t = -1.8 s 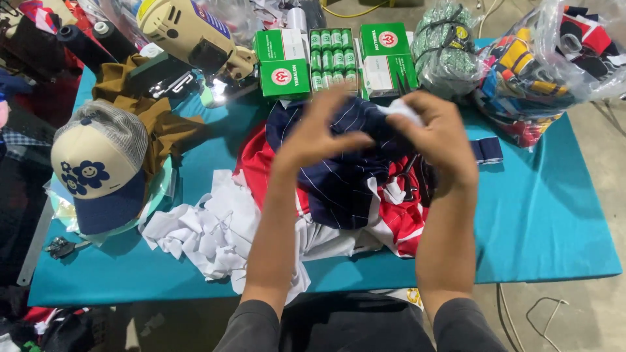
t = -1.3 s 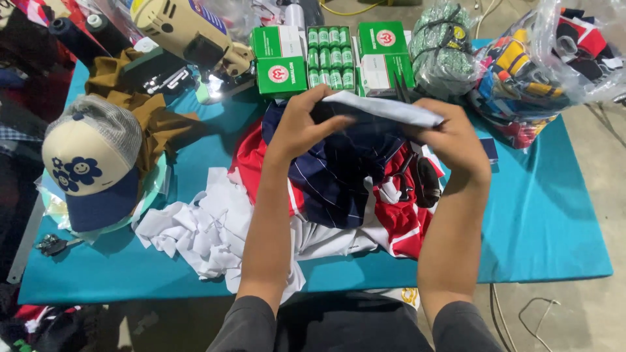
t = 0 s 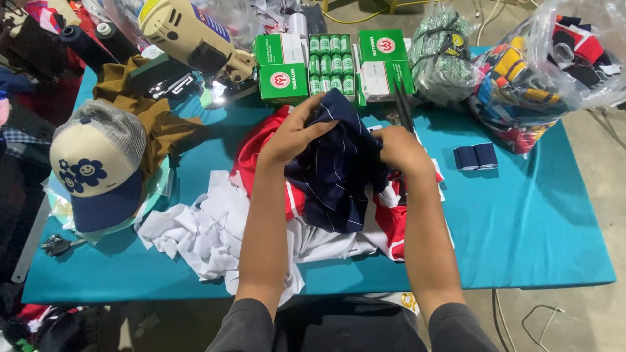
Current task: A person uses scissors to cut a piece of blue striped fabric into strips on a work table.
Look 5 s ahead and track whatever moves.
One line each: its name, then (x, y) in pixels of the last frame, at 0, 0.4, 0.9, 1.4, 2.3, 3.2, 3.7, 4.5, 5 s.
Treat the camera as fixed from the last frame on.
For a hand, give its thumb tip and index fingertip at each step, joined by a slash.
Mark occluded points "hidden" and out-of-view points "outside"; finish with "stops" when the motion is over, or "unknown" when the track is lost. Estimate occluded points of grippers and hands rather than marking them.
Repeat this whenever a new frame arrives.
navy blue pinstriped fabric: (337, 164) (373, 144) (368, 153) (366, 148) (363, 142) (357, 116) (358, 108) stops
left hand: (333, 122)/(333, 94) (293, 128)/(308, 122) (297, 108)/(299, 91) (278, 92)/(272, 76) (273, 90)/(275, 85) (341, 169)/(324, 171) (331, 150)/(323, 148) (264, 124)/(262, 127) (287, 144)/(267, 126)
right hand: (394, 150)/(366, 148) (475, 96)/(473, 95) (453, 135)/(442, 105) (457, 128)/(455, 111) (430, 90)/(426, 75) (399, 165)/(396, 152) (423, 148)/(440, 106) (417, 134)/(413, 123) (469, 126)/(465, 110)

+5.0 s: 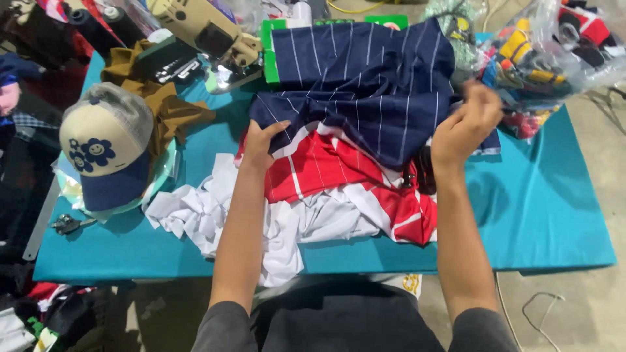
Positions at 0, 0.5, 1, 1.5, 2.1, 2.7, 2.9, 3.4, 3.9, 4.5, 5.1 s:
navy blue pinstriped fabric: (360, 90) (359, 83) (360, 104) (360, 107) (369, 109) (369, 114) (372, 109) (372, 89) (365, 85) (367, 89) (370, 87)
left hand: (291, 126)/(271, 109) (290, 121)/(274, 102) (289, 125)/(274, 129) (288, 86)/(283, 78) (246, 28)/(248, 27) (275, 87)/(264, 91) (275, 62)/(278, 68) (273, 23)/(265, 42) (289, 46)/(270, 43) (306, 129)/(286, 129) (310, 125)/(300, 119)
right hand: (471, 105)/(467, 89) (437, 139)/(423, 128) (427, 126)/(427, 112) (441, 80)/(453, 76) (502, 47)/(506, 34) (479, 57)/(484, 64) (517, 39)/(511, 41) outside (454, 10)/(457, 11) (409, 160)/(422, 160) (435, 133)/(434, 137)

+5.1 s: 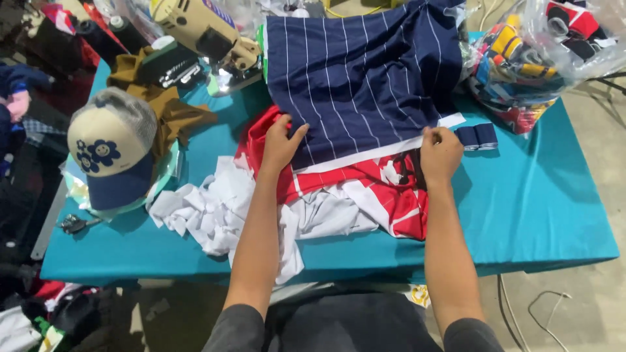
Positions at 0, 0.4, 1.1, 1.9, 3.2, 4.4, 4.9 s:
navy blue pinstriped fabric: (362, 88) (358, 88) (358, 82) (357, 71) (361, 57) (363, 54) (355, 54)
large black tailor scissors: (413, 164) (413, 164) (413, 164) (405, 144) (361, 107) (330, 105) (323, 116)
left hand: (305, 127)/(296, 121) (304, 123)/(299, 120) (316, 122)/(308, 135) (302, 101)/(304, 104) (307, 59)/(300, 58) (312, 87)/(296, 55) (313, 106)/(304, 68)
right hand: (428, 131)/(427, 135) (420, 129)/(424, 130) (421, 128)/(423, 130) (415, 145)/(426, 127) (387, 156)/(368, 145) (361, 167)/(347, 169) (352, 180)/(345, 174)

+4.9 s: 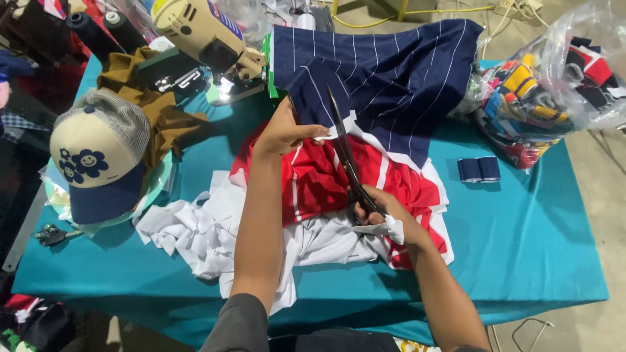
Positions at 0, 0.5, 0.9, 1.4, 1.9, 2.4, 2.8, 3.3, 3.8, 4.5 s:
right hand: (364, 218)/(354, 206) (367, 221)/(357, 206) (367, 220)/(357, 206) (372, 221)/(361, 205) (373, 226)/(359, 209) (373, 230)/(353, 205) (362, 226)/(352, 198) (356, 223)/(352, 190) stops

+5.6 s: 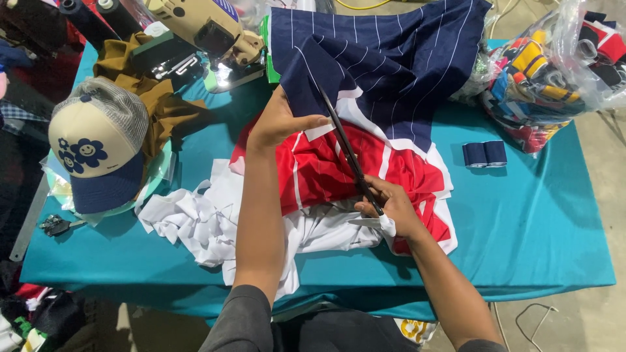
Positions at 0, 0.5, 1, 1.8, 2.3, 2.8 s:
large black tailor scissors: (351, 158) (355, 159) (365, 170) (368, 166) (361, 172) (362, 173)
left hand: (323, 121)/(316, 71) (320, 120)/(309, 65) (298, 72)/(289, 73) (300, 75)/(306, 72) (309, 116)/(307, 102) (293, 119)/(294, 101)
right hand: (356, 206)/(354, 176) (367, 214)/(355, 183) (404, 199)/(363, 197) (406, 213)/(372, 208) (407, 221)/(372, 216) (396, 214)/(368, 217)

